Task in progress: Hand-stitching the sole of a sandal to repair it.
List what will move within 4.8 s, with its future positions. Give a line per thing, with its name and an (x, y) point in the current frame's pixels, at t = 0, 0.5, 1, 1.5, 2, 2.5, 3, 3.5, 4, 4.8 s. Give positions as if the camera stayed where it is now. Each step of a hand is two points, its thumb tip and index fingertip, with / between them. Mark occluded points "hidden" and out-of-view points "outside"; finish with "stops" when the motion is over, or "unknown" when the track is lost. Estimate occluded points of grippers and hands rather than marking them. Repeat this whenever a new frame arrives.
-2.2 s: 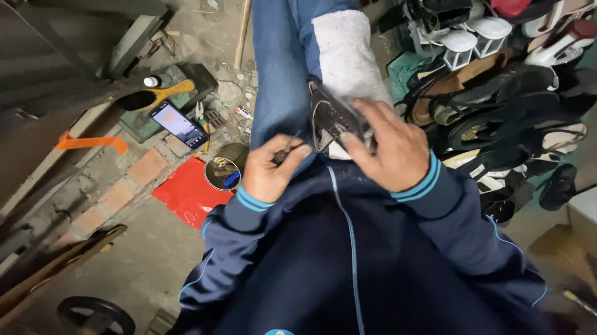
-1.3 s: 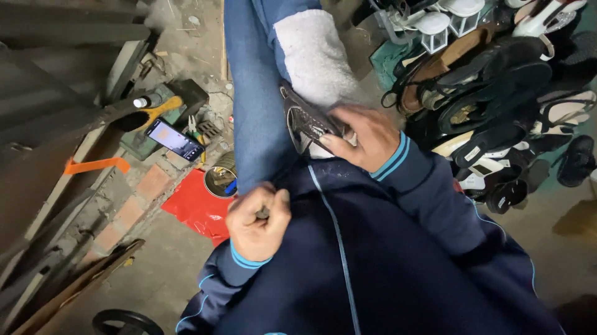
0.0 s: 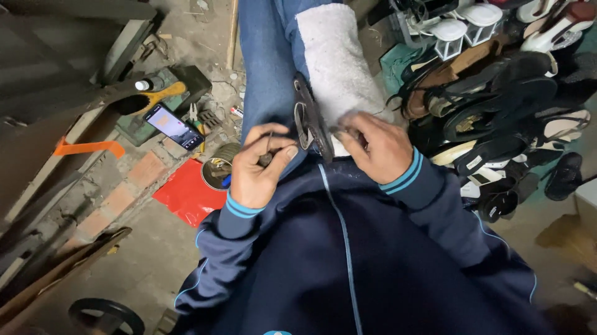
dark brown Nike sandal: (312, 118) (312, 118) (315, 110) (333, 109) (345, 103) (353, 103) (350, 102) (341, 118) (319, 129) (321, 124)
stitching awl: (267, 154) (232, 162) (290, 145) (324, 150) (332, 144) (338, 149) (339, 147) (320, 151) (294, 169) (298, 166)
thin dark thread: (338, 128) (366, 118) hidden hidden hidden hidden hidden hidden hidden hidden
left hand: (294, 151)/(294, 146) (252, 153)/(252, 149) (306, 139)/(310, 133) (336, 140)/(343, 130) (351, 137)/(352, 121) (348, 147)/(356, 125) (347, 147)/(357, 125) (322, 156)/(339, 138) (308, 159)/(324, 145) (313, 158)/(324, 142)
right hand: (343, 129)/(341, 125) (425, 97)/(422, 115) (322, 148)/(328, 93) (361, 145)/(391, 153) (393, 107)/(401, 138) (401, 106)/(391, 135) (394, 109)/(388, 136) (350, 145)/(366, 148) (329, 156)/(344, 154) (328, 153)/(350, 146)

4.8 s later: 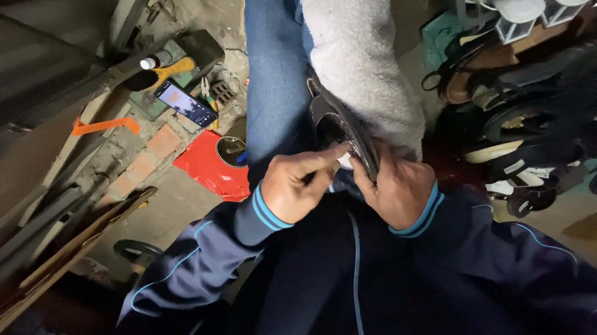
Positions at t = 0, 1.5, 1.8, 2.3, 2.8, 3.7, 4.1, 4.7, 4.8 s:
dark brown Nike sandal: (342, 126) (338, 193) (338, 193) (338, 193) (338, 193) (326, 138) (329, 157) (319, 139) (319, 139)
stitching awl: (312, 175) hidden hidden hidden (275, 168) (298, 159) (259, 167) (274, 161) (273, 159)
thin dark thread: hidden (415, 138) (401, 148) (399, 160) (402, 128) (354, 131) (357, 139) (361, 151) (356, 134)
left hand: (329, 165)/(343, 149) (370, 141)/(382, 131) (376, 149)/(386, 146) (379, 148)/(386, 154) (296, 159)/(297, 150) (317, 162)/(318, 151) (289, 169)/(262, 173) (264, 161)/(281, 179) (263, 160)/(278, 179)
right hand: (348, 155)/(374, 147) (520, 135)/(494, 127) (410, 172)/(425, 113) (449, 184)/(429, 182) (418, 126)/(408, 120) (367, 144)/(352, 121) (335, 155)/(328, 125) (386, 168)/(366, 153) (365, 172)/(358, 132)

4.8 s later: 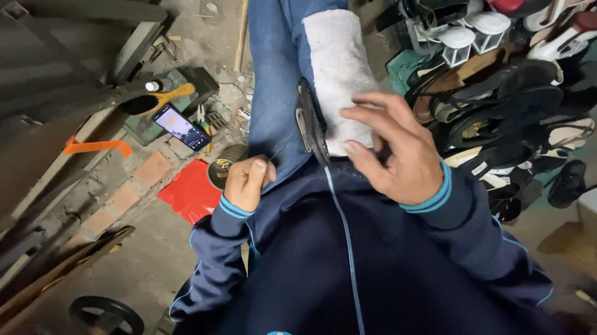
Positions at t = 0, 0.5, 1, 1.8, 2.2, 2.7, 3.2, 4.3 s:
dark brown Nike sandal: (312, 123) (305, 112) (336, 113) (346, 113) (346, 116) (333, 120) (327, 119) (323, 115)
stitching awl: (270, 161) (265, 167) (295, 137) (316, 172) (310, 197) (267, 186) (278, 233) (291, 140)
thin dark thread: (340, 138) hidden hidden hidden (332, 157) (313, 166) hidden hidden
left hand: (262, 159)/(273, 182) (278, 162)/(273, 179) (314, 128)/(313, 128) (336, 158)/(340, 161) (340, 194)/(316, 208) (302, 186)/(289, 206) (293, 217)/(294, 194) (314, 131)/(311, 113)
right hand: (352, 149)/(345, 113) (312, 137)/(304, 117) (361, 130)/(365, 106) (369, 125)/(367, 131) (369, 119)/(365, 111) (341, 137)/(364, 142) (340, 135)/(358, 134) (327, 143)/(329, 102)

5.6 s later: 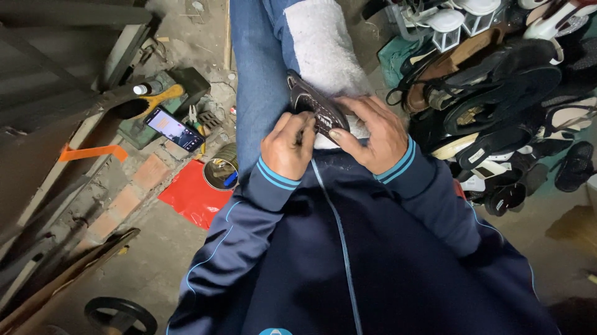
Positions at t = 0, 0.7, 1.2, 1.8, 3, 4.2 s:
dark brown Nike sandal: (315, 105) (313, 109) (311, 106) (310, 107) (321, 110) (334, 105)
stitching awl: (300, 136) (220, 160) (278, 134) (274, 147) (313, 158) (253, 136)
thin dark thread: hidden (269, 149) (302, 132) (343, 111) hidden hidden
left hand: (313, 119)/(314, 119) (240, 157)/(231, 160) (291, 130)/(283, 114) (292, 142)/(299, 136) (326, 152)/(332, 130) (266, 140)/(262, 123)
right hand: (328, 131)/(333, 95) (329, 139)/(342, 126) (329, 136)/(339, 125) (367, 115)/(349, 111) (344, 149)/(369, 143) (388, 108)/(377, 106)

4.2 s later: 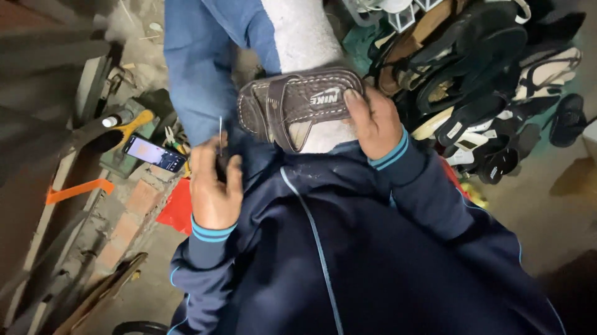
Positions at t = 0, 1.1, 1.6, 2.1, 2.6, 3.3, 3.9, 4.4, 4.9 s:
dark brown Nike sandal: (300, 102) (293, 115) (282, 114) (277, 126) (281, 129) (280, 126) (259, 141) (263, 153) (268, 170)
stitching awl: (221, 154) (301, 153) (277, 163) (274, 158) (270, 164) (266, 172) (229, 180) hidden hidden
thin dark thread: hidden hidden hidden hidden hidden hidden (303, 134) (314, 129) (300, 122)
left hand: (236, 155)/(227, 139) (311, 148)/(319, 124) (280, 158)/(293, 139) (266, 158)/(285, 138) (269, 154)/(292, 138) (283, 155)/(291, 135) (250, 170)/(254, 154) (294, 164)/(293, 130) (274, 134)/(279, 127)
right hand: (351, 96)/(342, 96) (332, 121)/(330, 114) (306, 135)/(323, 140) (289, 149)/(306, 142) (295, 150)/(307, 142) (294, 143)/(307, 134) (332, 116)/(315, 112) (336, 117)/(311, 108) (344, 122)/(343, 69)

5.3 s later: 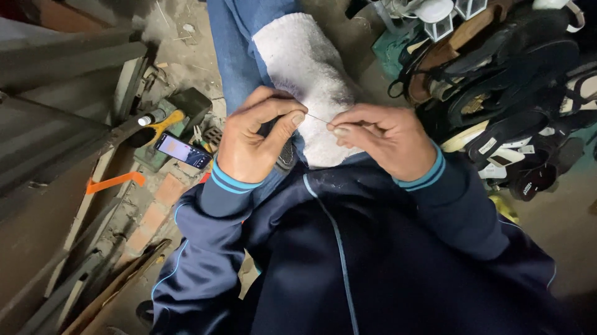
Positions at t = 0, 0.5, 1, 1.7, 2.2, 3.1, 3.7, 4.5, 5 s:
dark brown Nike sandal: (286, 156) (286, 156) (278, 133) (277, 129) (278, 130) (278, 122) (272, 112) (295, 104) (290, 108)
stitching awl: hidden (243, 158) (248, 169) (272, 149) (273, 150) (241, 166) (259, 161) (278, 158) (235, 163)
thin dark thread: (317, 118) (314, 120) (303, 123) (296, 130) (297, 132) (314, 154) (330, 96) (291, 136) hidden
left hand: (302, 112)/(308, 109) (257, 146)/(260, 141) (266, 152)/(272, 143) (272, 151)/(271, 149) (276, 152)/(277, 152) (241, 173)/(247, 192) (245, 164)/(265, 179) (294, 150)/(291, 162) (261, 144)/(253, 161)
right hand: (342, 132)/(333, 129) (360, 86)/(350, 89) (314, 120)/(305, 118) (299, 134)/(293, 128) (311, 133)/(298, 119) (326, 137)/(309, 148) (272, 137)/(265, 133) (314, 109)/(306, 83) (317, 123)/(325, 106)

